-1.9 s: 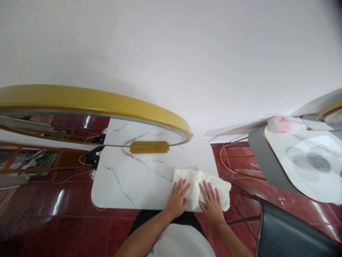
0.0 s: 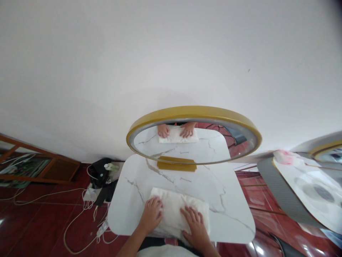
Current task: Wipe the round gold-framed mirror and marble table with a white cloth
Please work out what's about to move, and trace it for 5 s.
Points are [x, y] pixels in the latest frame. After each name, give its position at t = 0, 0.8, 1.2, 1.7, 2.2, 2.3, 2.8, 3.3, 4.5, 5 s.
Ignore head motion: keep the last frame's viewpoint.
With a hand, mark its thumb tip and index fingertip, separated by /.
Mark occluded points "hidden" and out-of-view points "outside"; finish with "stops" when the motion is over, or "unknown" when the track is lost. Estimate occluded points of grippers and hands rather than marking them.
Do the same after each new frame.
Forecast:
white cloth: [176, 213] [176, 191] [181, 219] [149, 214] [135, 199] [136, 190] [143, 171] [144, 208] [173, 210] [191, 202]
left hand: [160, 212]/[163, 206] [164, 195]/[165, 190] [167, 224]/[168, 216] [132, 219]/[135, 212] [120, 202]/[124, 195] [124, 192]/[128, 185] [133, 179]/[137, 170] [126, 212]/[133, 200] [157, 210]/[159, 197] [170, 192]/[175, 185]
right hand: [187, 231]/[182, 209] [185, 202]/[180, 188] [194, 240]/[187, 217] [154, 232]/[153, 208] [140, 210]/[140, 192] [143, 197]/[142, 182] [146, 181]/[148, 169] [153, 225]/[150, 203] [186, 221]/[183, 204] [191, 206]/[190, 189]

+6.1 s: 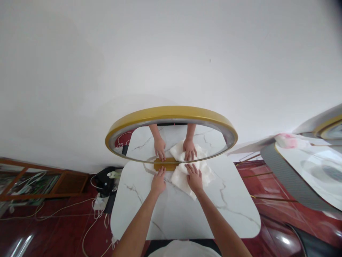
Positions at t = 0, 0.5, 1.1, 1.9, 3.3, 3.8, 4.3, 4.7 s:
white cloth: [191, 178] [180, 180] [184, 181] [165, 181] hidden [207, 160] [181, 122] [179, 121]
left hand: [162, 182]/[165, 168] [161, 183]/[165, 168] [162, 182]/[165, 168] [152, 179]/[156, 167] [136, 180]/[135, 170] [124, 153]/[111, 133] [138, 141]/[131, 117] [136, 141]/[131, 116]
right hand: [190, 177]/[184, 166] [180, 180]/[175, 169] [183, 181]/[179, 168] [165, 181]/[161, 169] unknown

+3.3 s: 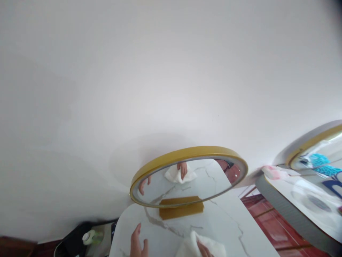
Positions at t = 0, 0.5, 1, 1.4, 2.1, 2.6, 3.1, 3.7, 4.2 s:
white cloth: hidden [244, 190] [220, 158] [219, 157] [219, 157] [205, 175] [214, 170] [214, 177] [226, 176]
left hand: [141, 237]/[140, 219] [172, 188]/[167, 167] [182, 175]/[183, 153] stops

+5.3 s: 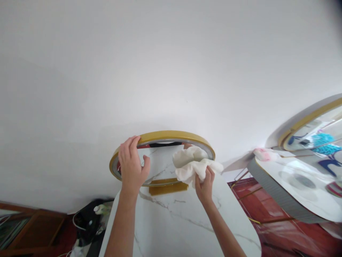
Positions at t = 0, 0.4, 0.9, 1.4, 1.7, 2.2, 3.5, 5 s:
white cloth: [197, 171] [213, 162] [207, 160] [208, 155] [203, 168] [199, 172] [187, 188] [148, 192]
left hand: [146, 155]/[142, 136] [195, 154]/[203, 136] [194, 153]/[205, 138] [194, 153]/[205, 138] [194, 152]/[205, 138] [191, 165]/[202, 153] unknown
right hand: [198, 175]/[203, 166] [210, 169]/[218, 161] [209, 163]/[217, 154] [202, 164]/[204, 155] [202, 172]/[206, 164] [196, 178]/[201, 169] [188, 191]/[183, 181] [152, 192]/[150, 184]

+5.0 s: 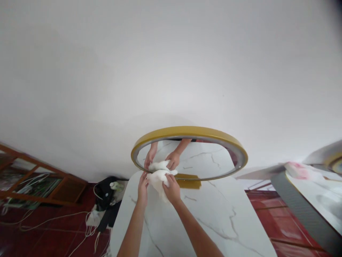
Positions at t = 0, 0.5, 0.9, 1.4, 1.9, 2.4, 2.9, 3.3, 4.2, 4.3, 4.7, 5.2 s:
white cloth: [161, 183] [147, 171] [154, 175] [158, 177] [152, 172] [158, 146] [149, 143] [155, 142] [194, 203] [193, 207] [196, 239] [184, 236]
left hand: [149, 179]/[147, 171] [133, 172]/[132, 166] [132, 170]/[134, 164] [131, 171]/[133, 164] [132, 171]/[134, 164] [129, 169]/[130, 162] [133, 165]/[132, 157] [130, 163]/[132, 156] [145, 187]/[147, 180] [150, 191]/[152, 184] [180, 231]/[180, 230] [169, 233]/[171, 220]
right hand: [166, 184]/[164, 175] [148, 177]/[141, 166] [150, 178]/[142, 169] [148, 178]/[138, 169] [143, 174]/[134, 165] [160, 153]/[150, 135] [133, 164]/[127, 152] [140, 156]/[135, 141] [194, 214]/[192, 197] [194, 216]/[192, 199] [195, 232]/[197, 212] [187, 243]/[185, 221]

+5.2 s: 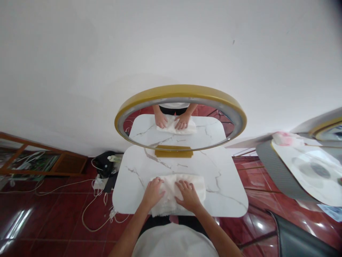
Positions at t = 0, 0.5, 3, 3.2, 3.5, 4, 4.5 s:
white cloth: [176, 193] [177, 196] [179, 199] [180, 199] [179, 199] [177, 197] [177, 191]
left hand: [163, 192]/[164, 183] [153, 202]/[158, 198] [159, 212]/[159, 207] [157, 209]/[157, 204] [158, 193]/[156, 193] [154, 184]/[152, 181] [168, 196]/[168, 181]
right hand: [177, 197]/[176, 183] [203, 195]/[198, 192] [200, 198]/[201, 197] [202, 201]/[203, 194] [197, 200]/[198, 187] [183, 213]/[181, 192] [180, 201]/[181, 183]

